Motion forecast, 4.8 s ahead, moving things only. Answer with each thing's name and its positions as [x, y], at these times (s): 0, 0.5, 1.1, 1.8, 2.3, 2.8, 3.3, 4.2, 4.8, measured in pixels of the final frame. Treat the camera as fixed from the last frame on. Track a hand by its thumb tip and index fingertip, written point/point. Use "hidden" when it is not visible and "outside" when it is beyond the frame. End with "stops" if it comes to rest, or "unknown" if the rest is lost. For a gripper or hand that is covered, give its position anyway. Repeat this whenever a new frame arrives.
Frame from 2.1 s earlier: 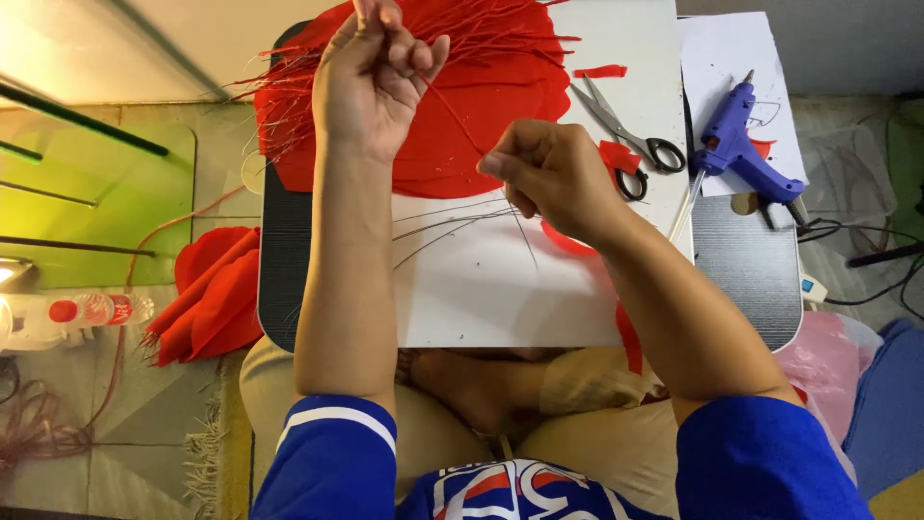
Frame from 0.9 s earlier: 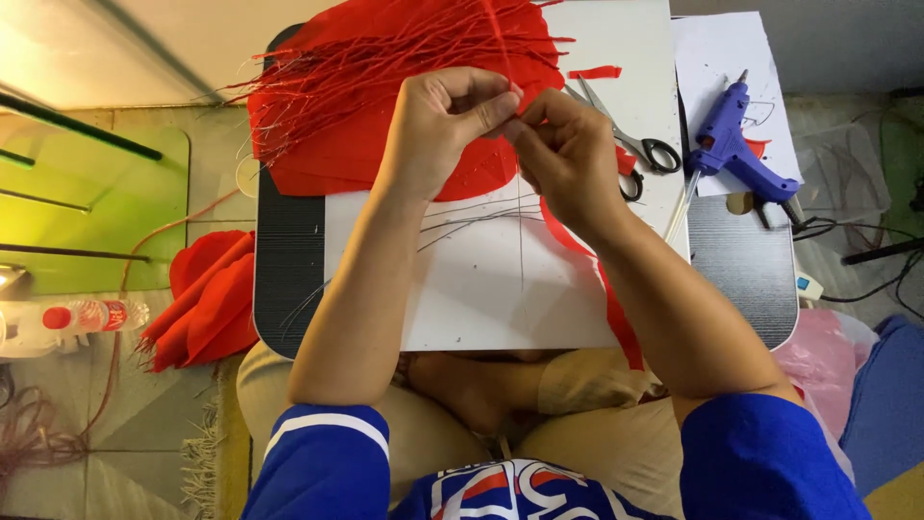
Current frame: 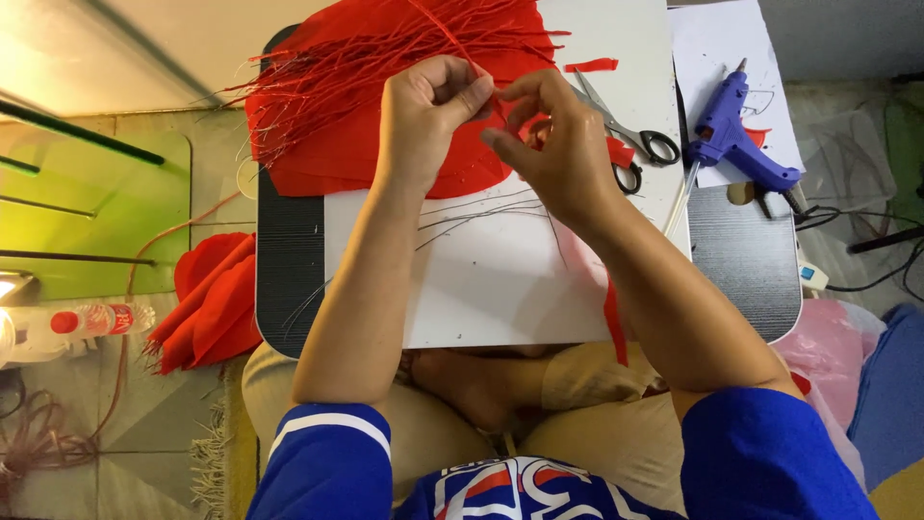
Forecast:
red-wrapped wire stem: [484, 78] [488, 95] [495, 80] [449, 51] [465, 60] [440, 46] [447, 49] [451, 55] [444, 52]
long red fabric strip: [577, 257] [585, 246] [611, 289] [583, 192] [581, 174] [548, 171] [540, 194] stops
blue hot glue gun: [726, 130] [726, 130] [726, 130] [726, 130] [726, 127] [716, 93] [565, 141] stops
left hand: [490, 83]/[489, 87] [496, 95]/[496, 102] [516, 92]/[509, 102] [457, 51]/[462, 55] [478, 59]/[475, 65] [464, 51]/[466, 71] [470, 54]/[468, 74] [475, 58]/[476, 82] [466, 51]/[467, 77]
right hand: [492, 139]/[505, 99] [520, 119]/[525, 112] [531, 103]/[531, 119] [558, 114]/[579, 120] [737, 165]/[757, 123] [662, 138]/[684, 82] [548, 174]/[561, 172] [533, 172]/[550, 157] [539, 177]/[556, 167]

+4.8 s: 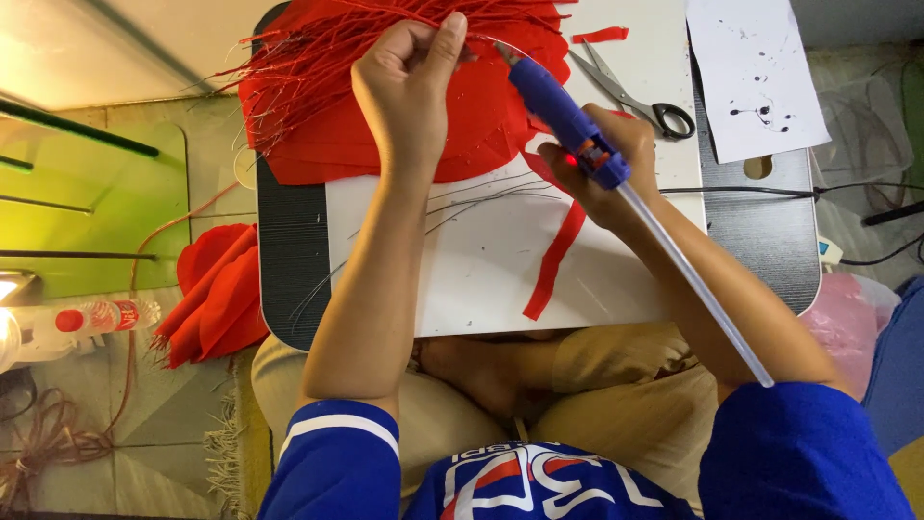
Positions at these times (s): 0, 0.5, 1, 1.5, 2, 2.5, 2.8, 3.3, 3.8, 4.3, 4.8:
red-wrapped wire stem: [433, 25] [443, 27] [435, 26] [434, 26] [387, 13] [386, 13] [382, 22] [388, 20] [434, 29] [473, 38] [495, 84]
long red fabric strip: [541, 170] [543, 170] [544, 167] [543, 170] [532, 162] [529, 160] [561, 250] [568, 245] [582, 237] [596, 189] [608, 209]
blue hot glue gun: [563, 118] [565, 116] [569, 107] [571, 112] [745, 38] [719, 38] [742, 54] stops
left hand: [458, 23]/[460, 52] [472, 28]/[467, 64] [461, 24]/[460, 65] [463, 25]/[459, 64] [416, 11]/[420, 41] [429, 20]/[430, 48] [438, 28]/[440, 66] [437, 22]/[438, 61] [466, 30]/[463, 65] [508, 55]/[505, 67] [524, 96]/[516, 101]
right hand: [540, 157]/[559, 146] [536, 154]/[558, 140] [542, 143]/[567, 140] [543, 149]/[567, 143] [736, 52]/[773, 9] [724, 28]/outside [476, 123]/[520, 120] [508, 67]/[510, 88] [520, 70]/[518, 83] [549, 57]/[564, 66] [534, 119]/[535, 124]

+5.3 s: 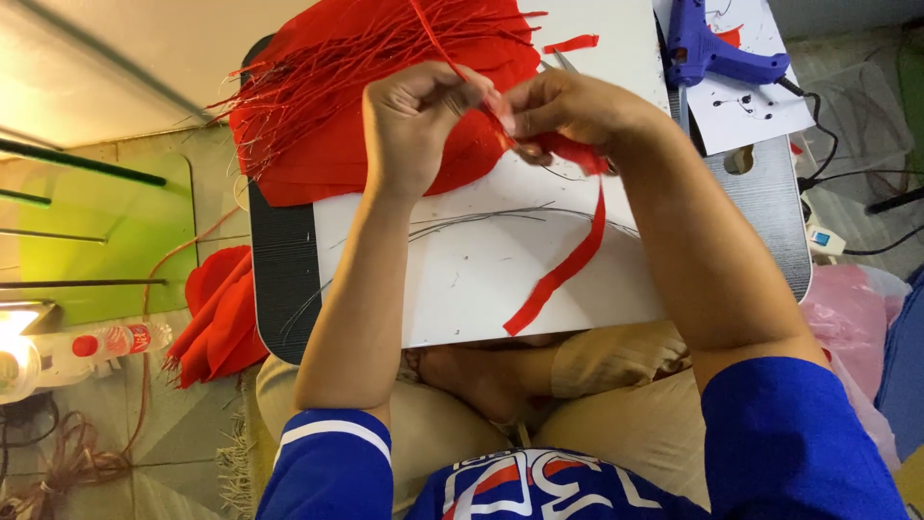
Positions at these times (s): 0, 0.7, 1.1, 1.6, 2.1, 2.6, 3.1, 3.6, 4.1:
red-wrapped wire stem: [474, 90] [430, 55] [434, 58] [462, 78] [473, 91] [471, 91] [453, 77] [499, 53] [469, 70]
long red fabric strip: [599, 202] [561, 238] [578, 238] [596, 181] [579, 177] [596, 183] [536, 101] [574, 166] [531, 88]
left hand: [483, 89]/[485, 88] [433, 54]/[441, 61] [440, 51]/[442, 65] [475, 79]/[475, 87] [490, 100]/[488, 87] [497, 114]/[480, 54] [490, 95]/[466, 49] [417, 52]/[428, 132] [466, 71]/[475, 62]
right hand: [508, 132]/[513, 141] [482, 78]/[493, 102] [492, 73]/[500, 91] [507, 88]/[519, 101] [512, 151]/[513, 160] [515, 109]/[516, 119] [495, 96]/[499, 99] [514, 70]/[520, 72] [492, 94]/[498, 96]

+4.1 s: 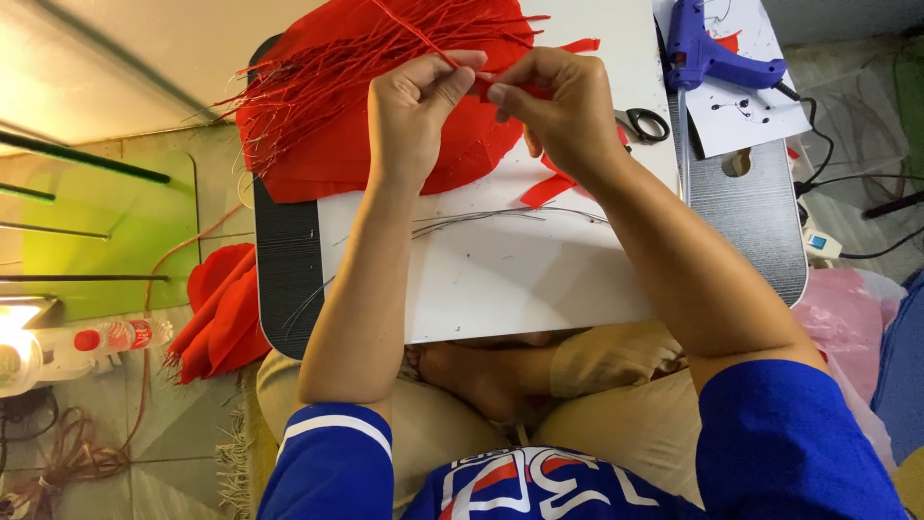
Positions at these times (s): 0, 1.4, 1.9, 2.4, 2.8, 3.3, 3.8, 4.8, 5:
red-wrapped wire stem: [474, 72] [413, 59] [453, 71] [446, 62] [447, 86] [461, 72] [469, 67] [435, 62] [441, 69]
long red fabric strip: [534, 91] [501, 90] [512, 140] [530, 119] [533, 153] [525, 97] [528, 106] [540, 155] [532, 149]
left hand: [471, 74]/[480, 65] [448, 63]/[459, 69] [473, 75]/[481, 80] [444, 57]/[466, 66] [444, 67]/[458, 84] [473, 72]/[472, 57] [474, 76]/[444, 14] [433, 50]/[454, 57] [439, 61]/[463, 76]
right hand: [496, 97]/[502, 99] [485, 109]/[503, 74] [499, 87]/[502, 87] [527, 58]/[520, 63] [508, 114]/[507, 111] [501, 94]/[500, 96] [506, 93]/[506, 105] [510, 77]/[501, 80] [514, 88]/[510, 96]

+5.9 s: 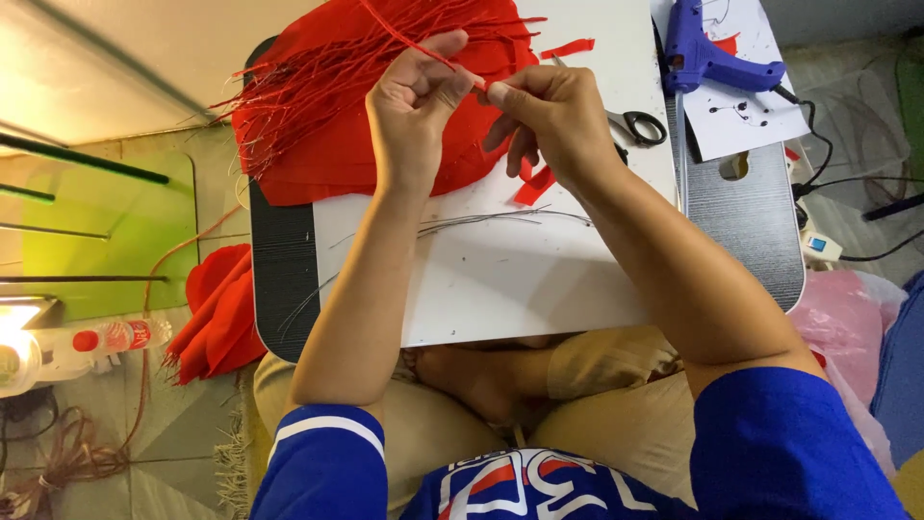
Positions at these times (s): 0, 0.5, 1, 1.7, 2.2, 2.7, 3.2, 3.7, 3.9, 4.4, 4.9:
red-wrapped wire stem: [462, 71] [464, 74] [460, 72] [457, 62] [451, 66] [461, 72] [453, 63] [455, 61] [442, 62] [451, 52] [465, 53]
long red fabric strip: [525, 170] [527, 168] [514, 169] [514, 145] [511, 147] [514, 152] [517, 149] [514, 146] [515, 147] stops
left hand: [471, 76]/[460, 45] [479, 83]/[472, 79] [467, 85]/[471, 64] [473, 74]/[480, 76] [489, 80]/[480, 87] [486, 87]/[495, 89] [481, 79]/[483, 79] [491, 86]/[495, 67] [484, 81]/[484, 80] [484, 80]/[488, 72] [489, 89]/[490, 84]
right hand: [494, 90]/[488, 112] [499, 102]/[495, 113] [489, 104]/[489, 106] [501, 96]/[506, 100] [495, 96]/[503, 106] [502, 104]/[511, 113] [493, 94]/[501, 98] [505, 92]/[511, 99] [493, 97]/[502, 102] [505, 92]/[505, 89] [503, 97]/[505, 107]

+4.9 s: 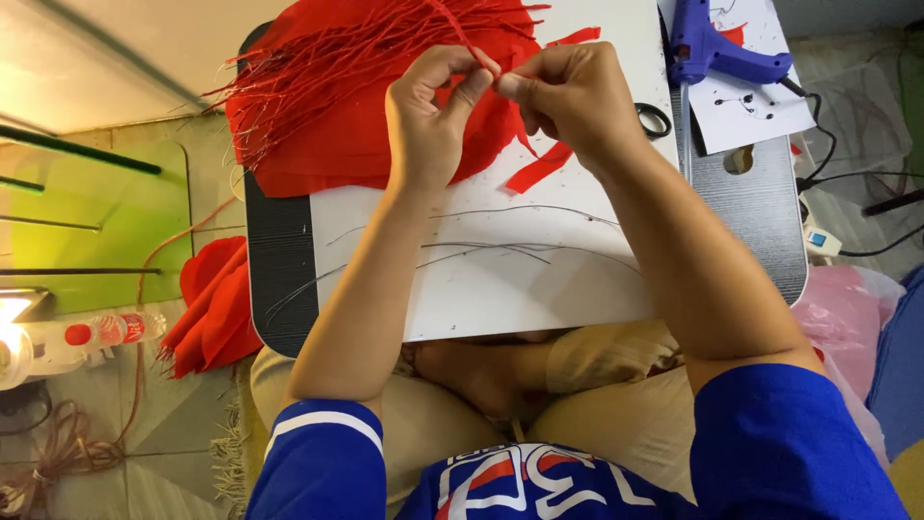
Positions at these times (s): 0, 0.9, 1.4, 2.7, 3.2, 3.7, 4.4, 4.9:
red-wrapped wire stem: [465, 40] [430, 64] [407, 59] [373, 78] [348, 54] [364, 61] [354, 47] [401, 45]
long red fabric strip: [523, 139] [519, 148] [516, 134] [538, 78] [520, 128] [526, 102] [533, 176] [521, 114]
left hand: [489, 77]/[491, 72] [474, 80]/[474, 34] [481, 67]/[483, 58] [482, 65]/[477, 54] [486, 78]/[481, 78] [494, 78]/[487, 87] [500, 105]/[496, 109] [476, 65]/[488, 69]
right hand: [503, 87]/[505, 96] [507, 82]/[515, 96] [512, 66]/[507, 57] [509, 69]/[502, 58] [509, 81]/[525, 75] [519, 84]/[531, 92] [517, 120]/[518, 116] [503, 69]/[510, 79]

